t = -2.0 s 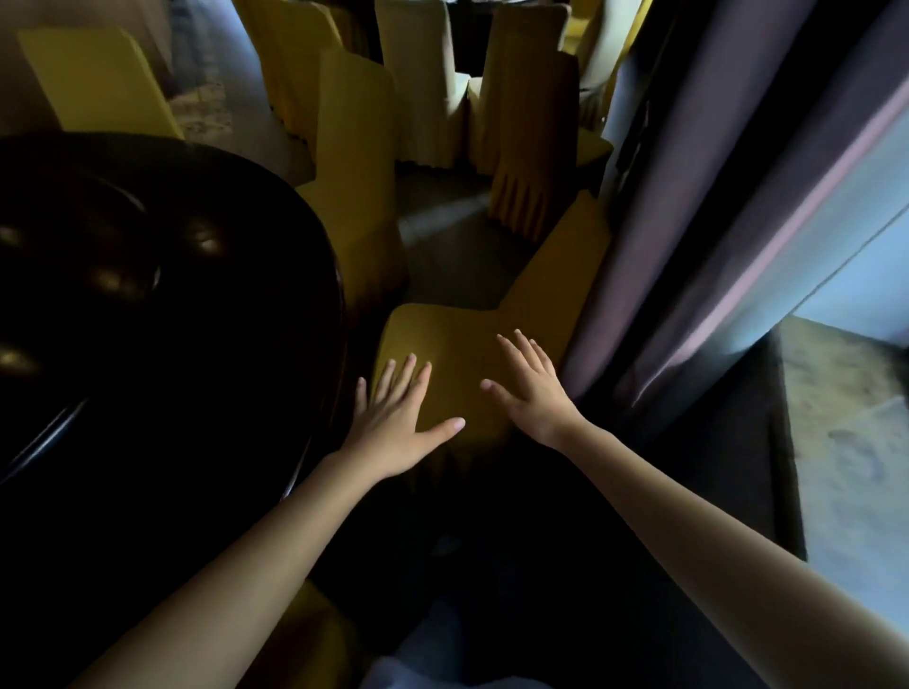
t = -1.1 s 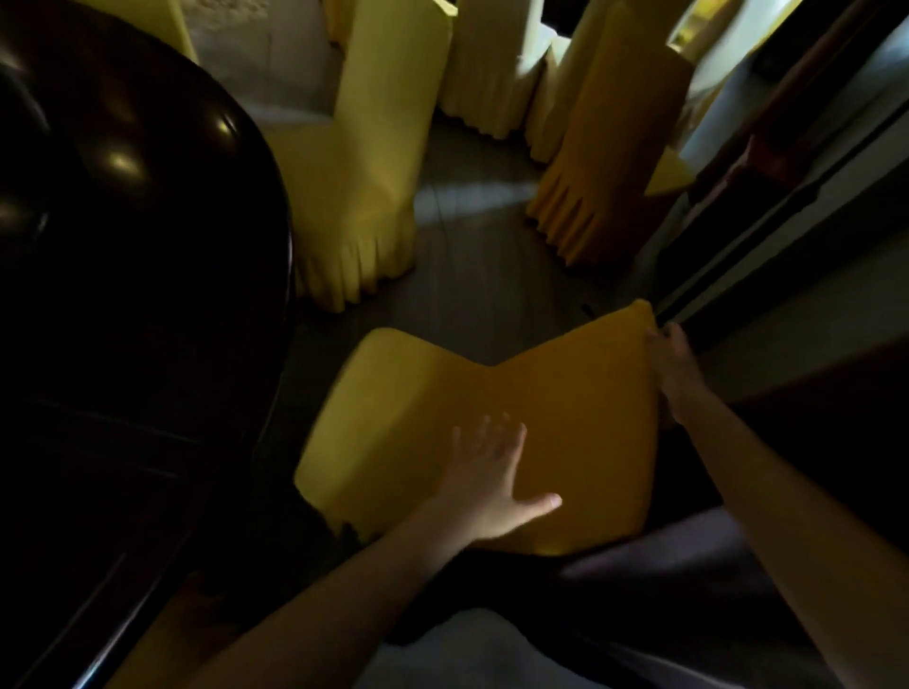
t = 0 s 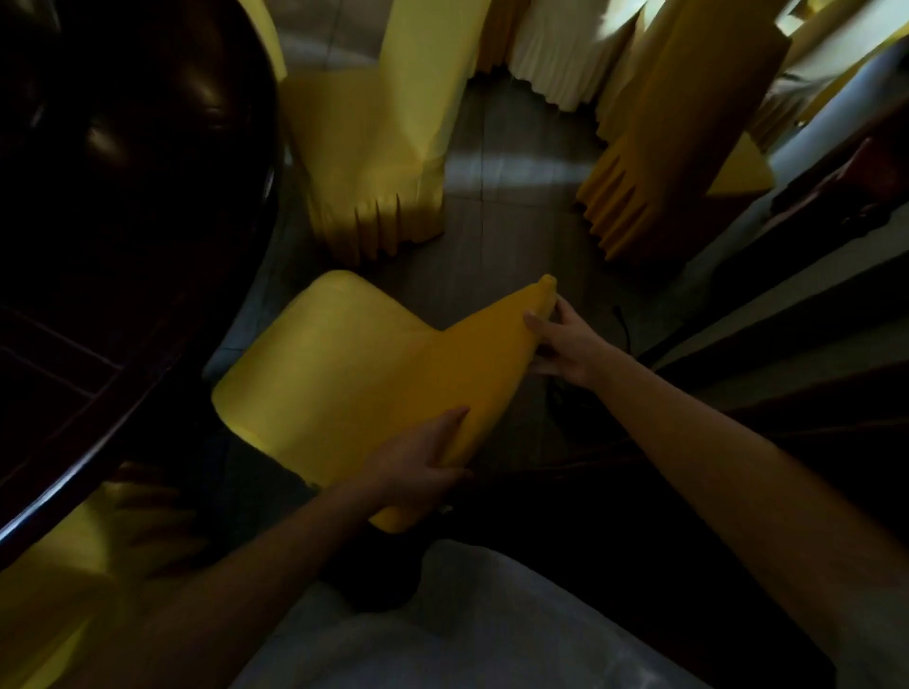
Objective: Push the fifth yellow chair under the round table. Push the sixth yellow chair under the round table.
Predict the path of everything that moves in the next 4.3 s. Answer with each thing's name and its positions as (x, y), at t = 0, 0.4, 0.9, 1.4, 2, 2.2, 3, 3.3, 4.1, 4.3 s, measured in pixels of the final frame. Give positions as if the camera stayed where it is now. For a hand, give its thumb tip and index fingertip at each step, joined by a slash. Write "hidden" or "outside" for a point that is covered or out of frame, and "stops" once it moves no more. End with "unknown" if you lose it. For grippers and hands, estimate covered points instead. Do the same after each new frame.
yellow covered chair: (398, 391) (345, 360) (311, 365) (315, 377) (325, 381) (323, 387) (313, 386) (312, 393) (345, 284) (345, 284)
left hand: (474, 473)/(463, 403) (327, 429)/(324, 396) (254, 421)/(243, 413) (267, 425)/(240, 430) (342, 402)/(318, 433) (336, 418)/(314, 434) (309, 412)/(288, 432) (316, 391)/(297, 426) (452, 3)/outside outside
right hand: (518, 318)/(544, 298) (431, 300)/(463, 280) (393, 313)/(397, 278) (386, 310)/(390, 273) (414, 284)/(401, 260) (403, 284)/(392, 259) (388, 282)/(373, 277) (388, 285)/(375, 281) (458, 56)/(450, 21) (491, 35)/(490, 1)

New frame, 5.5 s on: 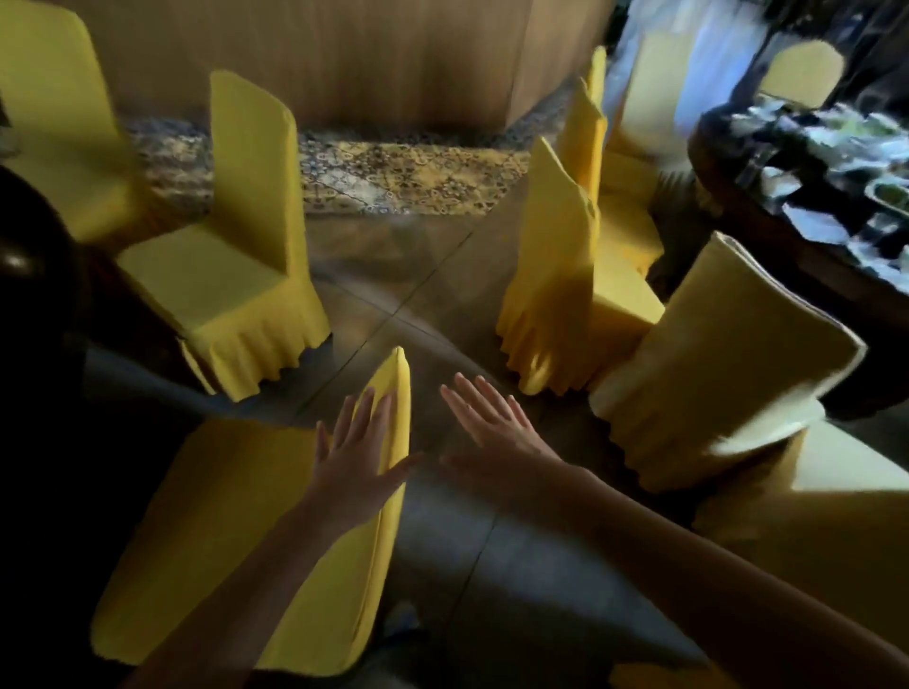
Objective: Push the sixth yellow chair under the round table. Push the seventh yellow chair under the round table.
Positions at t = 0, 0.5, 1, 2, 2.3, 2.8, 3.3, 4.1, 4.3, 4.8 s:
yellow covered chair: (277, 533) (277, 533) (303, 522) (171, 545) (131, 565) (105, 577) (164, 384) stops
left hand: (425, 455)/(384, 385) (392, 442)/(323, 434) (392, 533)/(346, 572) (124, 613)/(97, 643) (15, 643)/outside outside outside (283, 146)/(226, 133) (308, 102)/(259, 92) (291, 62)/(252, 52)
right hand: (436, 454)/(446, 379) (391, 412)/(363, 364) (403, 401)/(356, 390) (199, 421)/(177, 410) (128, 451)/(117, 432) (65, 467)/(70, 446) (126, 398)/(102, 377) (316, 133)/(297, 116) (331, 120)/(317, 97) (306, 67)/(301, 62)

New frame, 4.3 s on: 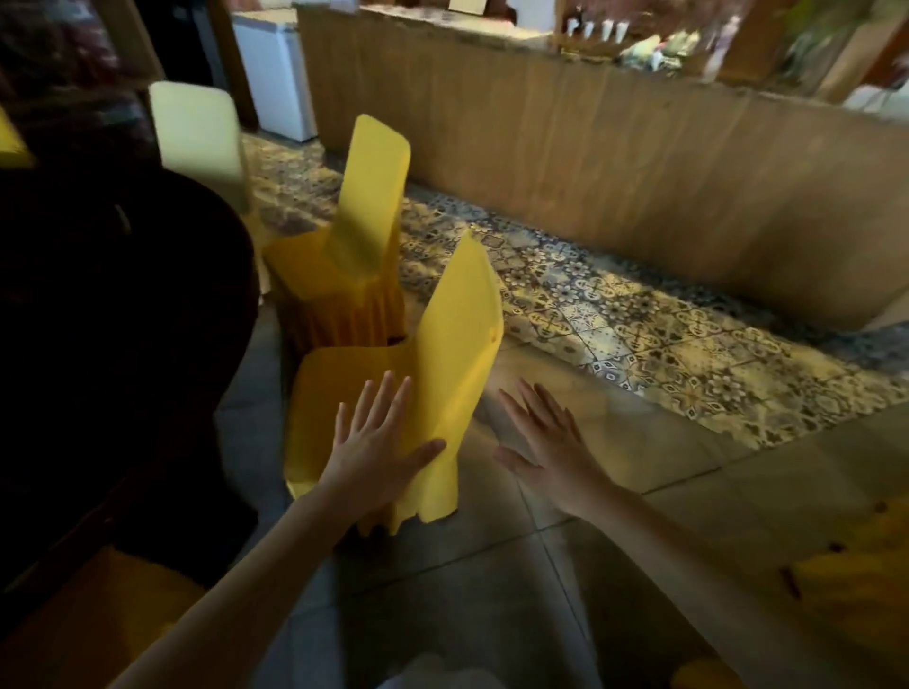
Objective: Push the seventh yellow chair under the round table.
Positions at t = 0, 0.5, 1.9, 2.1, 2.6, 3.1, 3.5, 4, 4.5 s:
yellow covered chair: (405, 391) (405, 391) (417, 370) (418, 368) (385, 372) (342, 369) (339, 359) (348, 361) (347, 350)
left hand: (444, 444)/(406, 369) (520, 288)/(487, 253) (504, 299)/(479, 308) (503, 283)/(475, 316) (439, 294)/(421, 332) (383, 292)/(365, 337) (379, 291)/(360, 326) (378, 317)/(357, 343) (379, 309)/(360, 343)
right hand: (493, 446)/(501, 388) (537, 300)/(544, 278) (486, 261)/(464, 252) (485, 257)/(452, 253) (438, 265)/(413, 266) (385, 270)/(364, 267) (381, 258)/(370, 258) (386, 270)/(372, 270) (388, 268)/(374, 269)

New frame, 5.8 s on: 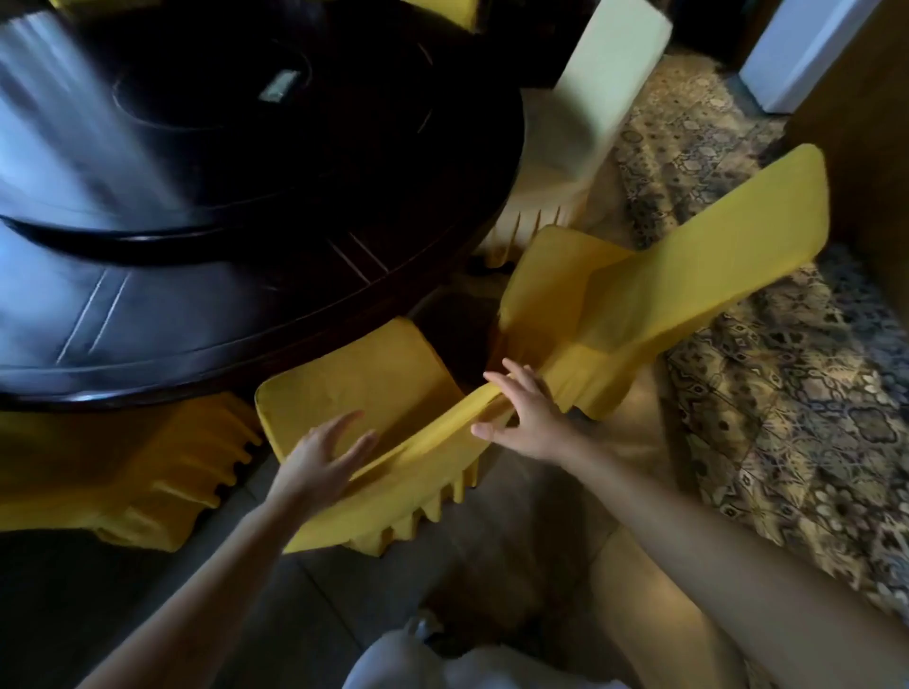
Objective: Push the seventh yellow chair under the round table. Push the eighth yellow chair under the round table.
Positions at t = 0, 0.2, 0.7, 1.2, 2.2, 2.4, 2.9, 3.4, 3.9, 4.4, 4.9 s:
yellow covered chair: (625, 305) (625, 305) (625, 305) (625, 305) (625, 305) (625, 305) (634, 289) (633, 271) (634, 264) (647, 252) (666, 252)
left hand: (377, 433)/(361, 406) (485, 395)/(456, 334) (779, 250)/(727, 200) (851, 208)/(812, 165) (854, 171)/(781, 153) (854, 202)/(775, 198) (855, 200)/(790, 209) (810, 187)/(772, 193) (797, 182)/(730, 208) (776, 188)/(722, 220) (789, 209)/(738, 241)
right hand: (472, 426)/(485, 372) (534, 396)/(542, 352) (779, 273)/(777, 240) (877, 233)/(878, 209) (831, 179)/(803, 158) (824, 180)/(787, 165) (831, 176)/(772, 172) (805, 154)/(762, 163) (790, 159)/(746, 160) (800, 134)/(761, 149) (803, 164)/(765, 173)

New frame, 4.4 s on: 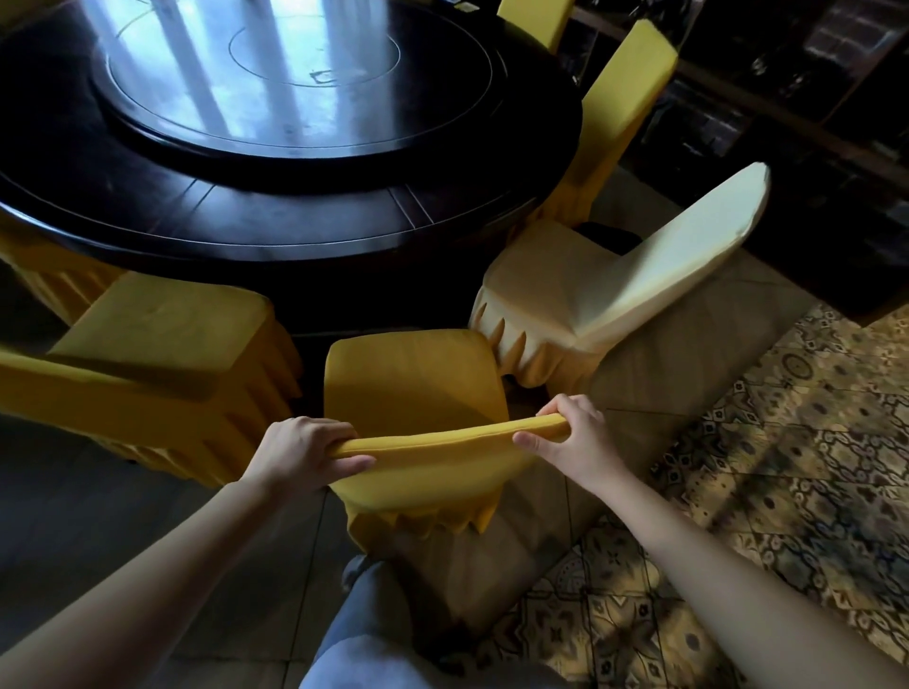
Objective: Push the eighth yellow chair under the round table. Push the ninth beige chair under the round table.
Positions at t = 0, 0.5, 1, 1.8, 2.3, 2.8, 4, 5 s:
yellow covered chair: (422, 430) (423, 452) (412, 424) (386, 368) (383, 364) (376, 368) stops
left hand: (371, 455)/(355, 441) (376, 498)/(357, 484) (362, 453)/(347, 435) (340, 342)/(322, 335) (343, 305)/(325, 312) (446, 255)/(410, 242) (802, 170)/(745, 161) (768, 203)/(722, 232)
right hand: (517, 433)/(536, 422) (516, 481)/(530, 458) (493, 430)/(499, 414) (449, 320)/(459, 315) (438, 298)/(452, 296) (502, 261)/(505, 251) (787, 199)/(790, 173) (762, 190)/(737, 189)

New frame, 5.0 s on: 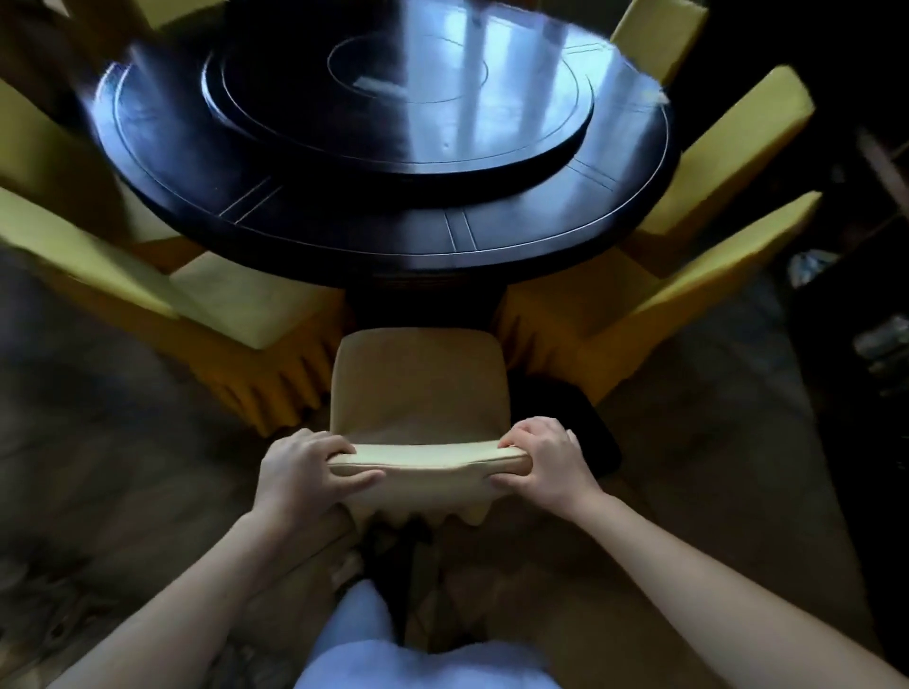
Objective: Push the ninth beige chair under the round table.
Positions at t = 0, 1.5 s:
beige covered chair: (422, 433) (430, 372)
left hand: (381, 473)/(351, 457) (413, 334)/(388, 337)
right hand: (484, 474)/(498, 447) (493, 348)/(505, 330)

